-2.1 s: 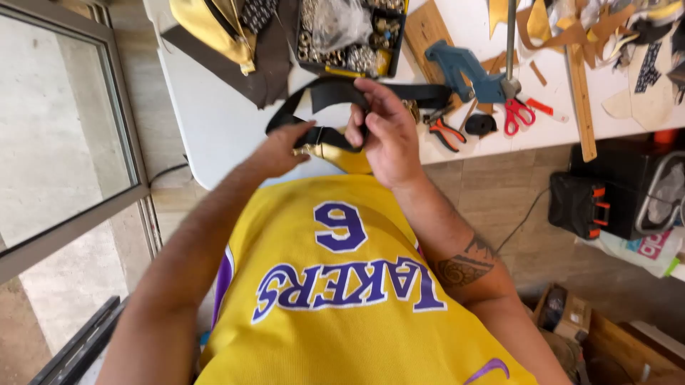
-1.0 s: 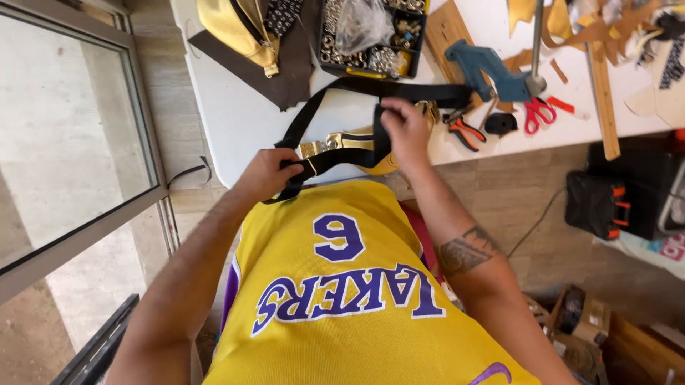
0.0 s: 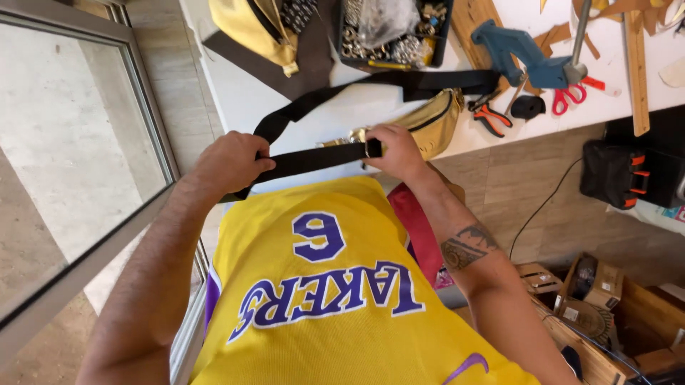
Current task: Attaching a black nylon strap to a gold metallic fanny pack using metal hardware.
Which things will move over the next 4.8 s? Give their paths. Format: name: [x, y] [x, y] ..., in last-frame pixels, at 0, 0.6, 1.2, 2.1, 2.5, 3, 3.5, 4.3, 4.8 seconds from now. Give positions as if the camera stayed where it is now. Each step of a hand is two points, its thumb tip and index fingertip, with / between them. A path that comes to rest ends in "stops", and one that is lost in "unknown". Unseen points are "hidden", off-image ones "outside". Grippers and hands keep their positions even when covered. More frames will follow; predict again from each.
black nylon strap: [310, 160] [287, 128] [280, 109] [304, 75] [311, 78] [326, 88] [335, 87] [355, 106] [293, 127]
gold metal buckle: [336, 143] [336, 143] [336, 143] [354, 126] [367, 119] [365, 123] [367, 117] [449, 137] hidden
thin metal strap slider: [366, 150] hidden hidden hidden hidden hidden hidden [368, 107] [353, 124]
left hand: [273, 164]/[265, 162] [197, 137]/[190, 136] [238, 150]/[234, 151] [331, 105]/[330, 79] [344, 119]/[350, 115] [352, 121]/[354, 119] [361, 117]/[359, 114] [293, 118]/[306, 73] [258, 115]/[258, 49]
right hand: [362, 159]/[364, 137] [390, 117]/[388, 100] [373, 104]/[374, 91] [351, 140]/[355, 123] [360, 131]/[361, 109] [361, 133]/[360, 111] [362, 126]/[362, 118] [431, 134]/[437, 138] [362, 136]/[368, 144]

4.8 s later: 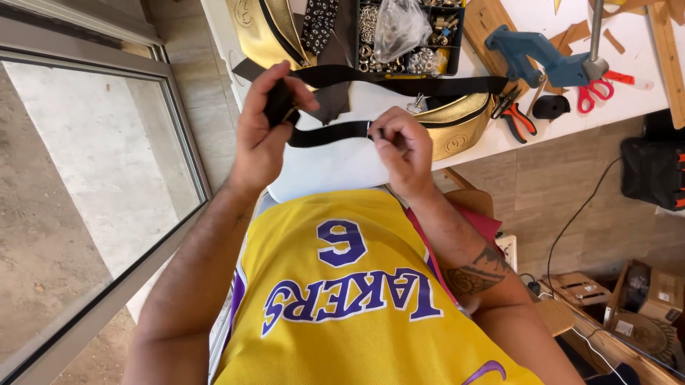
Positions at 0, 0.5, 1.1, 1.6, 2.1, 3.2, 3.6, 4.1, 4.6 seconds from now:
black nylon strap: [316, 135] [321, 107] [333, 123] [332, 118] [327, 118] [330, 116] [328, 122] [337, 123] [336, 128]
thin metal strap slider: [369, 129] [329, 122] [324, 129] [331, 129] [311, 133] [328, 132] [324, 136] [330, 142] [331, 143]
left hand: [284, 127]/[285, 68] [316, 129]/[322, 69] [314, 129]/[321, 129] [343, 143]/[341, 117] [333, 127]/[330, 114] [333, 140]/[342, 128] [330, 138]/[339, 130] [334, 149]/[339, 139] [335, 151]/[340, 144]
right hand: [378, 139]/[384, 147] [335, 132]/[345, 117] [342, 128]/[357, 111] [340, 135]/[352, 117] [336, 148]/[350, 107] [370, 133]/[356, 124] [349, 135]/[347, 131] [342, 139]/[341, 138] [346, 144]/[342, 144]

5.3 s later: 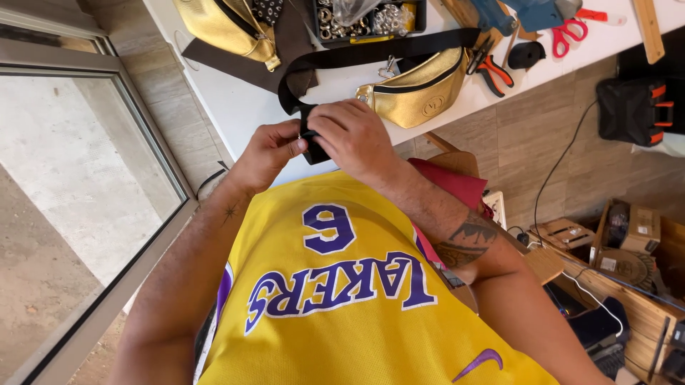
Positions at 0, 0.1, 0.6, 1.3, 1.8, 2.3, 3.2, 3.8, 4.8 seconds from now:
left hand: [309, 142]/[317, 136] [310, 143]/[320, 134] [309, 144]/[303, 133] [300, 136]/[294, 134] [303, 136]/[294, 132] [302, 129]/[303, 140] [310, 140]/[309, 145] [311, 135]/[313, 145] [319, 138]/[307, 123]
right hand: [314, 129]/[309, 123] [317, 125]/[314, 124] [311, 122]/[311, 122] [311, 120]/[313, 125] [310, 120]/[314, 129] [321, 112]/[330, 124] [317, 141]/[320, 139] [318, 142]/[320, 140] [340, 151]/[344, 150]

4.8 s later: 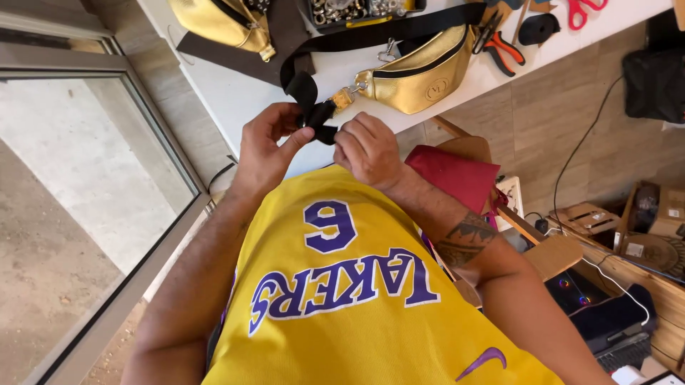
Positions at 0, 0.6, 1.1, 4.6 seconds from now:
black nylon strap: [308, 104] [317, 103] [316, 100] [290, 100]
thin metal strap slider: [305, 125] [318, 123] [295, 117] [182, 73]
left hand: [313, 131]/[300, 115] [329, 132]/[308, 112] [299, 128]/[289, 97] [209, 107]/[174, 68]
right hand: [334, 143]/[339, 142] [322, 139]/[331, 120] [331, 112]/[327, 88] outside

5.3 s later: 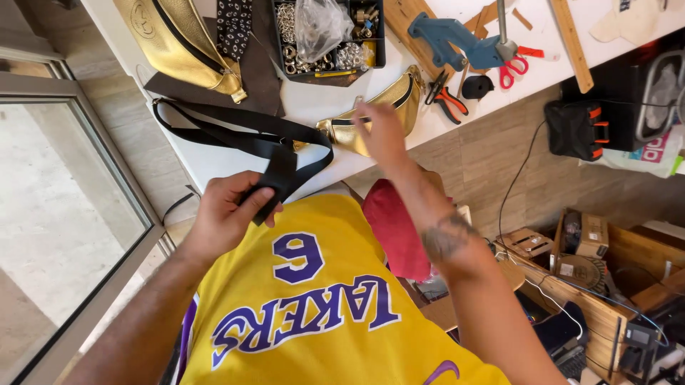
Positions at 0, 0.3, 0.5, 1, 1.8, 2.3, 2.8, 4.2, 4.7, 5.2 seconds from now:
black nylon strap: [273, 150] [273, 140] [265, 139] [264, 133] [258, 137] [270, 213] [219, 138] [213, 142] [213, 154] [227, 160]
silver swivel snap hook: [358, 104] [353, 79] [357, 80] [336, 105] [336, 159] [361, 145] [363, 149] [341, 177] [345, 206] [351, 200]
left hand: [272, 192]/[279, 198] [273, 186]/[278, 188] [266, 187]/[269, 189] [269, 172]/[274, 170] [255, 164]/[258, 159] [19, 276]/[7, 241] [271, 94]/[272, 68] [327, 162]/[331, 156] [342, 190]/[350, 188] [340, 198]/[350, 177]
right hand: [351, 119]/[351, 112] [361, 94]/[360, 96] [359, 100]/[358, 99] [340, 102]/[346, 102] [334, 151]/[332, 136] [364, 149]/[361, 132] [367, 158]/[366, 142] [339, 184]/[339, 172] [346, 196]/[351, 188] [344, 192]/[349, 188]

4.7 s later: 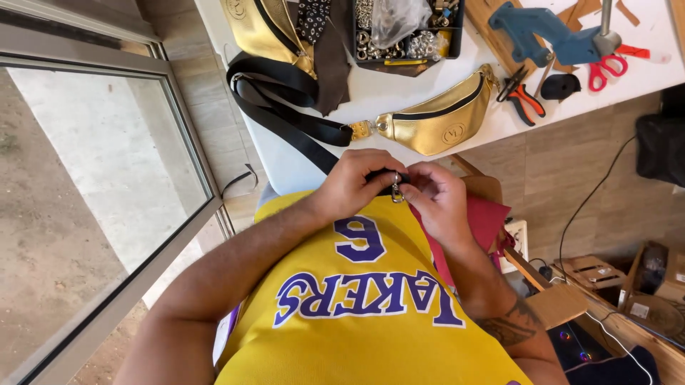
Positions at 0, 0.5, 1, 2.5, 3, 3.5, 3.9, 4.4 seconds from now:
black nylon strap: [280, 123] [292, 130] [296, 129] [392, 116] [406, 117] [417, 129] [382, 118] [352, 106]
silver swivel snap hook: [397, 189] [404, 184] [407, 171] hidden hidden hidden [482, 211] [454, 194]
left hand: [397, 171]/[406, 170] [394, 178]/[408, 158] [392, 173]/[399, 142] [272, 87]/[303, 60] [283, 100]/[302, 77] [284, 118]/[289, 100] [382, 165]/[400, 156] [444, 180]/[446, 181]

